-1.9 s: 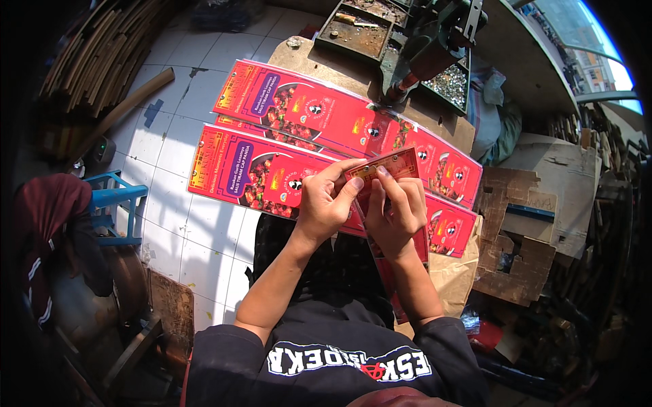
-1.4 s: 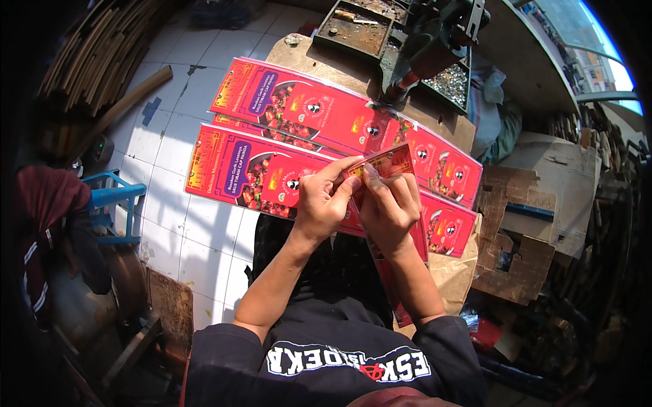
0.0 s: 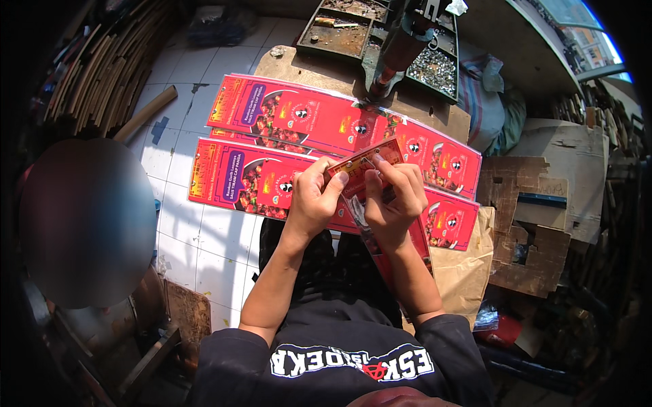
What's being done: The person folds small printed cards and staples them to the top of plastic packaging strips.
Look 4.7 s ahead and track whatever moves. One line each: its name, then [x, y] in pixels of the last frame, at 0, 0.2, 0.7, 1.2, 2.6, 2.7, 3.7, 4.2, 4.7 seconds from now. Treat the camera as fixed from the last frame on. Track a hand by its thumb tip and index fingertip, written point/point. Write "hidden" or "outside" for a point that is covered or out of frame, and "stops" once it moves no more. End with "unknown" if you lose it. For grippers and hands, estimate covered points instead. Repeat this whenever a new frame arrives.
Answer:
left hand: [342, 174]/[343, 176] [335, 168]/[331, 163] [338, 166]/[339, 154] [343, 162]/[341, 154] [332, 158]/[335, 148] [333, 161]/[335, 150] [335, 173]/[335, 170] [337, 171]/[336, 163] [301, 113]/[301, 110]
right hand: [373, 173]/[379, 159] [386, 167]/[395, 151] [383, 165]/[394, 147] [378, 164]/[389, 147] stops

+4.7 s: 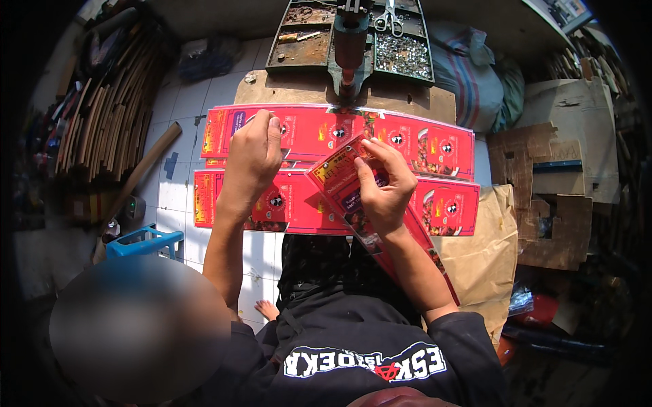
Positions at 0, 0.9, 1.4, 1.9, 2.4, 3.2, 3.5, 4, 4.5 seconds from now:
red printed packaging strip: [385, 224] [377, 216] [376, 214] [377, 215] [378, 217] [378, 223] [386, 248] [358, 277] [327, 290]
small metal wire hook: hidden hidden hidden hidden hidden hidden hidden [356, 223] [321, 247]
left hand: [274, 131]/[275, 128] [341, 157]/[348, 137] [338, 159]/[347, 137] [337, 159]/[345, 129] [337, 158]/[344, 128] [345, 160]/[347, 146] [343, 177]/[346, 167] [318, 240]/[316, 224] [294, 252]/[290, 231]
right hand: [361, 163]/[367, 145] [362, 162]/[363, 146] [365, 166]/[352, 149] [364, 163]/[358, 148] [364, 163]/[361, 147] [371, 155]/[378, 139] [394, 180]/[395, 155] [354, 241]/[364, 211] [322, 260]/[328, 239]

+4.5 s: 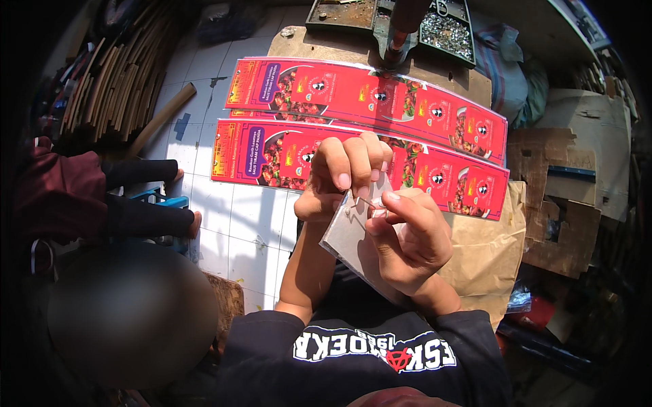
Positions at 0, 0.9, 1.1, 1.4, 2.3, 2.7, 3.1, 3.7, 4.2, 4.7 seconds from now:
left hand: [337, 209]/[337, 184] [339, 210]/[333, 184] [340, 212]/[338, 185] [342, 213]/[341, 183] [343, 215]/[341, 184] [337, 217]/[345, 186] [340, 219]/[345, 190] [349, 219]/[355, 204] [352, 210]/[351, 203] [343, 219]/[344, 202]
right hand: [365, 221]/[384, 195] [367, 223]/[378, 201] [365, 222]/[375, 212] [365, 224]/[374, 224] [365, 228]/[382, 224] [374, 225]/[393, 211] [371, 228]/[383, 219] [377, 231]/[379, 225] [367, 220]/[389, 216] [373, 216]/[396, 203]

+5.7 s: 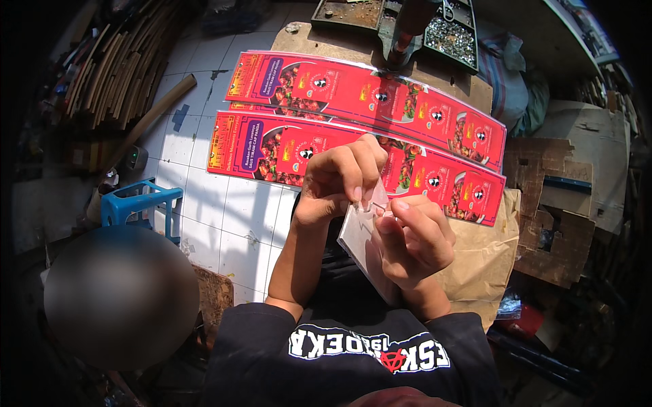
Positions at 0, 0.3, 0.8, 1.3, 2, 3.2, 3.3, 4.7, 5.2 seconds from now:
red printed packaging strip: [373, 254] [372, 255] [391, 249] [397, 213] [417, 214] [385, 209] [384, 210] [395, 214] [386, 218]
small metal wire hook: [380, 210] [377, 207] [411, 195] [422, 247] [437, 213] [383, 142] [382, 142] [399, 196] [395, 193]
left hand: [350, 209]/[348, 198] [348, 211]/[347, 197] [345, 206]/[352, 200] [341, 133]/[341, 117] [354, 151]/[358, 116] [350, 165]/[361, 117] [349, 165]/[360, 117] [336, 168]/[354, 131] [326, 159]/[352, 136]
right hand: [376, 215]/[394, 201] [371, 214]/[389, 196] [400, 203]/[423, 177] [429, 251]/[428, 232] [438, 219]/[440, 200] [389, 157]/[394, 134] [388, 156]/[392, 133] [410, 210]/[405, 183] [404, 203]/[402, 176]

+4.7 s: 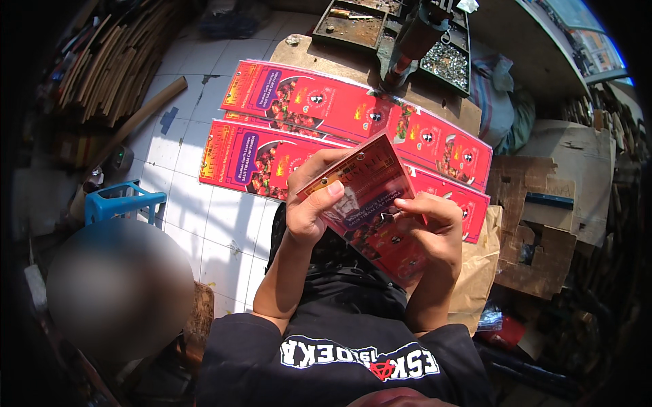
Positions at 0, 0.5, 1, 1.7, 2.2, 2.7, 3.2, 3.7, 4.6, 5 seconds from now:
red printed packaging strip: [387, 232] [376, 236] [369, 238] [367, 244] [394, 222] [396, 221] [397, 221] [395, 222] [382, 233] [377, 239]
small metal wire hook: [390, 215] [387, 212] [377, 214] [379, 220] [406, 194] [408, 192] [406, 190] [406, 191] [405, 209] [395, 219]
left hand: [334, 187]/[352, 151] [325, 178]/[349, 156] [346, 193]/[333, 165] [331, 183]/[324, 176] [219, 151]/[226, 150] [347, 170]/[352, 148] [350, 169]/[360, 158] [315, 157]/[349, 153] [357, 197]/[346, 184] [336, 222]/[337, 203]
right hand: [400, 228]/[398, 202] [394, 222]/[394, 196] [385, 224]/[383, 200] [386, 228]/[384, 207] [411, 207]/[415, 186] [414, 204]/[418, 185] [412, 203]/[417, 184] [412, 203]/[416, 184] [409, 214]/[412, 195] [402, 226]/[403, 206]

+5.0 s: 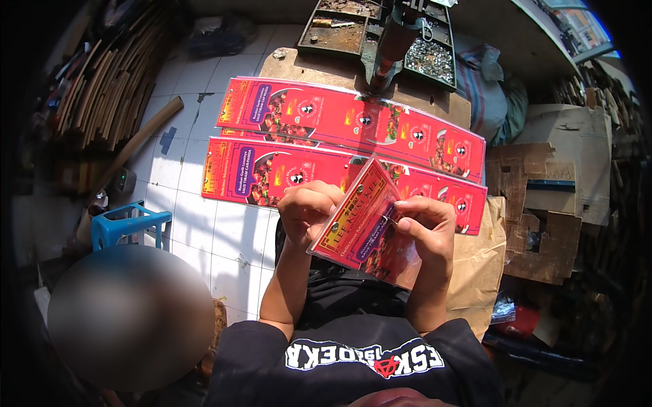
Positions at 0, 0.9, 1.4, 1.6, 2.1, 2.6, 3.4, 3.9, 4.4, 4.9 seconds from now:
red printed packaging strip: [379, 239] [382, 218] [354, 132] [352, 128] [364, 126] stops
small metal wire hook: [391, 218] [407, 199] [449, 207] [448, 203] hidden hidden hidden hidden hidden hidden
left hand: [332, 224]/[332, 207] [323, 170]/[332, 153] [215, 144]/[229, 135] [211, 120]/[221, 115] [219, 108]/[205, 100] [332, 54]/[326, 43] [340, 68]/[341, 63] stops
right hand: [399, 224]/[398, 204] [403, 206]/[413, 185] [430, 222]/[454, 206] [438, 215]/[460, 197] [479, 200]/[492, 189] [441, 76]/[445, 69] [431, 78]/[430, 69] stops

